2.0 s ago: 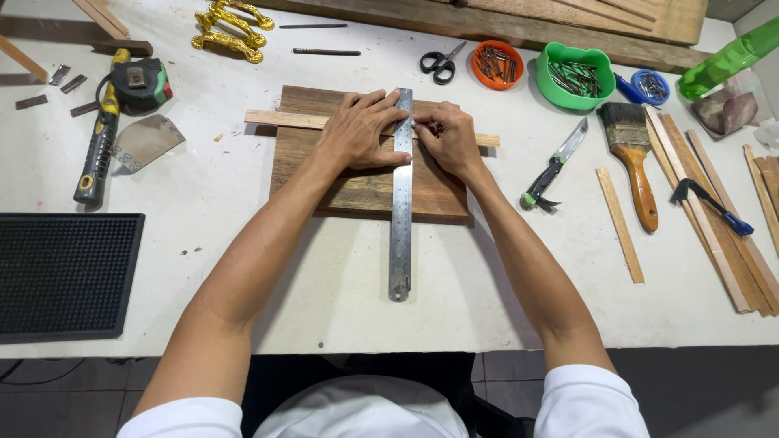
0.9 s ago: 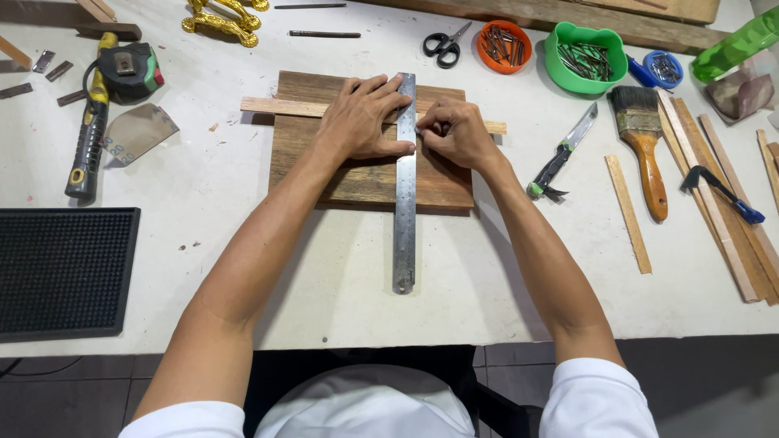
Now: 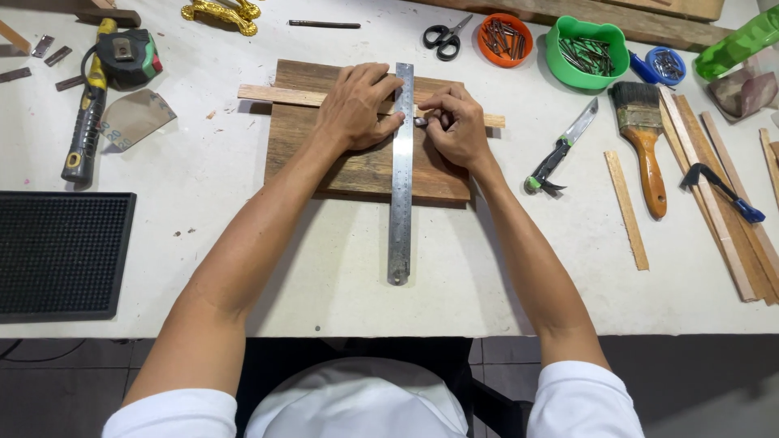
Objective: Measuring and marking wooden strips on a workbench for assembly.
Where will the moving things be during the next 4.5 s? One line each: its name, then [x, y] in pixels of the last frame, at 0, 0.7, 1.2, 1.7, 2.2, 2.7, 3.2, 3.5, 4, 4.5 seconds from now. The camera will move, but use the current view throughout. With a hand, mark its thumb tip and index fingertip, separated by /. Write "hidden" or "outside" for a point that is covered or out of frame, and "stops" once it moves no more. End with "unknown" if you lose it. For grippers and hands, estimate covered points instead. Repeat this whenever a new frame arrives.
steel ruler: [402, 173] [404, 170] [396, 168] [387, 149] [328, 79] [283, 75] [206, 97] [206, 150] [202, 152] [191, 151]
left hand: [402, 119]/[398, 82] [402, 135]/[385, 129] [411, 130]/[402, 137] [401, 113]/[393, 119] [373, 64]/[376, 61] [334, 57]/[329, 46] [187, 78]/[184, 73] [195, 105]/[184, 96] [218, 108]/[197, 106] [353, 113]/[340, 104]
right hand: [432, 117]/[423, 109] [420, 142]/[415, 114] [423, 161]/[418, 143] [419, 144]/[419, 124] [424, 99]/[420, 78] [388, 77]/[382, 55] [240, 75]/[229, 51] [220, 83]/[214, 68] [242, 98]/[243, 79] [384, 102]/[383, 93]

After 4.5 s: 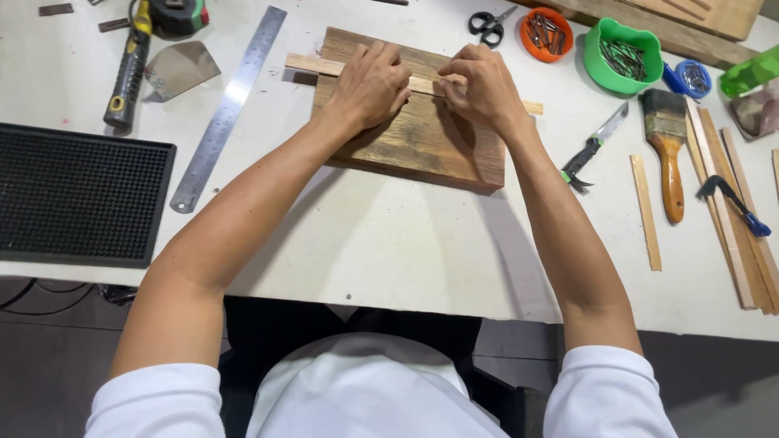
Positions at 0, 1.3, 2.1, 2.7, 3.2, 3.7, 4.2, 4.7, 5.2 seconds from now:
long yellowish wooden strip: [414, 84] [418, 67] [399, 60] stops
long pinkish wooden strip: [752, 213] [752, 213] [752, 213] [752, 213] [752, 213] [752, 213] [752, 213] [765, 210] outside
left hand: [410, 92]/[398, 81] [437, 72]/[437, 56] [497, 112]/[494, 99] [609, 160]/[613, 145] [699, 220]/[721, 202] [764, 213]/outside [762, 194]/[762, 193] [761, 191]/[760, 195] outside
right hand: [443, 84]/[443, 74] [492, 89]/[489, 83] [568, 140]/[574, 118] [657, 193]/[667, 175] [775, 257]/outside outside outside [777, 238]/outside outside

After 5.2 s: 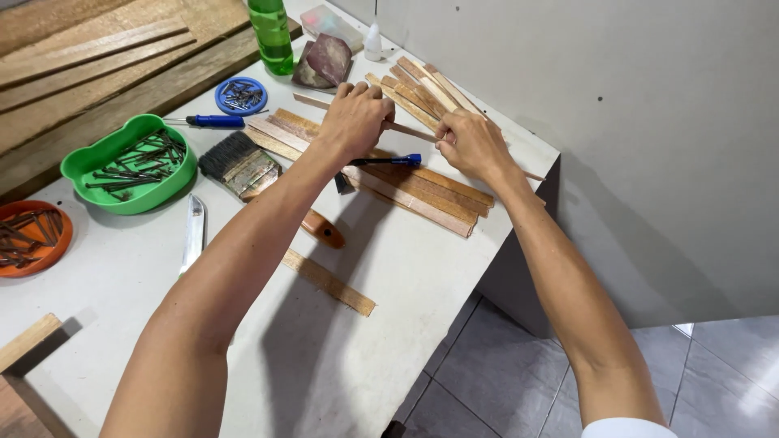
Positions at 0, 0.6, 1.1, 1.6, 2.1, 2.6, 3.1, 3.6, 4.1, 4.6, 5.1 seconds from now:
long pinkish wooden strip: [414, 134] [311, 183] [27, 309] outside outside outside outside outside outside outside outside
left hand: [384, 121]/[384, 119] [285, 182]/[274, 173] outside outside outside outside outside outside outside outside [73, 367]/[39, 352]
right hand: [443, 145]/[442, 143] [356, 187]/[362, 178] [115, 279]/[116, 264] outside outside outside outside outside outside outside [114, 326]/[88, 291]

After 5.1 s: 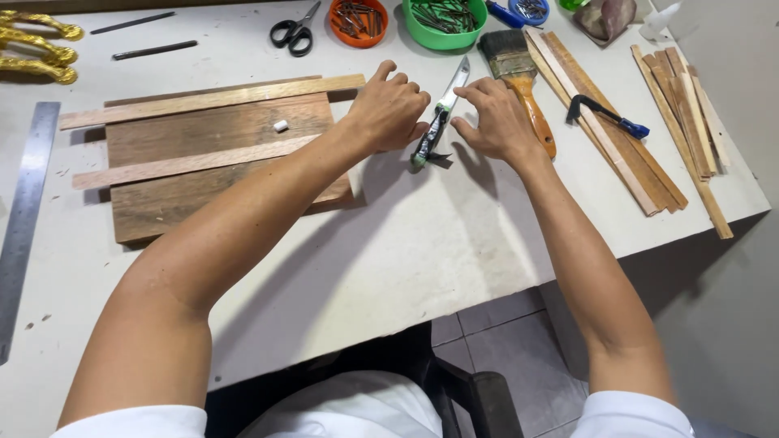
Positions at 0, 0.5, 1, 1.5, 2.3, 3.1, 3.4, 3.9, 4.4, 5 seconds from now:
long pinkish wooden strip: [225, 157] [225, 157] [225, 157] [225, 157] [225, 157] [250, 166] [256, 165] [254, 163] [258, 161] [260, 161]
knife with black and green handle: [442, 112] [431, 113] [435, 95] [372, 95] [141, 145] [90, 193] [108, 186] [112, 187] [120, 181] [123, 193]
left hand: [423, 130]/[412, 109] [439, 121]/[421, 111] [445, 102]/[440, 96] [373, 112]/[375, 95] [117, 176]/[110, 153] [58, 215]/[56, 199] [72, 211]/[80, 187] [79, 211]/[53, 177] [94, 198]/[75, 178] [86, 210]/[67, 178]
right hand: [456, 122]/[458, 92] [454, 106]/[449, 88] [462, 103]/[462, 60] [403, 114]/[392, 62] [161, 160]/[113, 116] [109, 201]/[93, 171] [102, 185]/[103, 178] [105, 183]/[108, 176] [107, 180]/[103, 175] [112, 177]/[107, 169]

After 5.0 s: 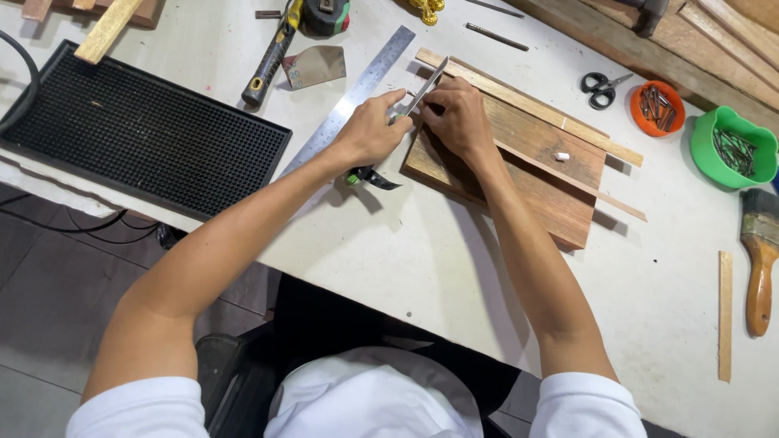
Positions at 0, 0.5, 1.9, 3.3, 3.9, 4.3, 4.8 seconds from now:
knife with black and green handle: [399, 119] [407, 119] [404, 115] [408, 113] [411, 113] [411, 115] [390, 103]
left hand: [405, 120]/[399, 89] [415, 123]/[399, 88] [411, 121]/[405, 97] [413, 120]/[401, 98] [415, 121]/[406, 97] [416, 121]/[408, 98] [397, 97]/[397, 85]

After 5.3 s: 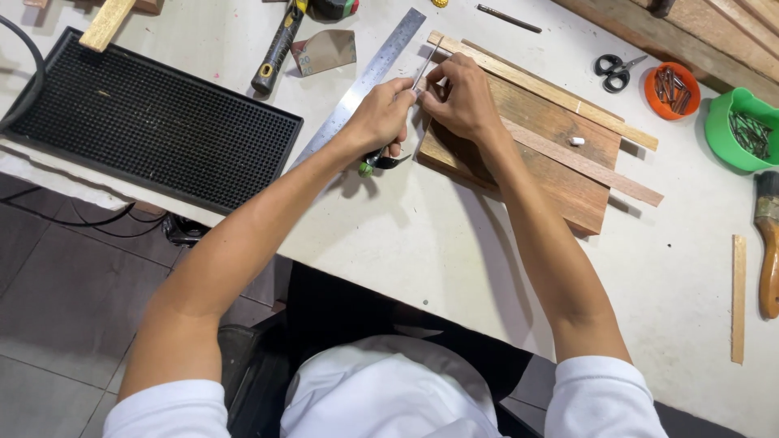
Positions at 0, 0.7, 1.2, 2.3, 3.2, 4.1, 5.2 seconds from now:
long pinkish wooden strip: [539, 144] [538, 145] [538, 145] [531, 141] [511, 134] stops
knife with black and green handle: [403, 105] [409, 91] [408, 90] [393, 91] [642, 191] [755, 202] [771, 209]
left hand: [409, 93]/[412, 80] [411, 81]/[423, 80] [414, 77]/[420, 76] [398, 100]/[386, 59] [623, 200]/[616, 183] [739, 211]/[719, 200] [689, 180]/[692, 162]
right hand: [427, 93]/[438, 87] [425, 91]/[438, 77] [423, 89]/[435, 77] [427, 89]/[438, 79] [672, 201]/[682, 183] [748, 207]/[758, 187] [708, 192]/[727, 164]

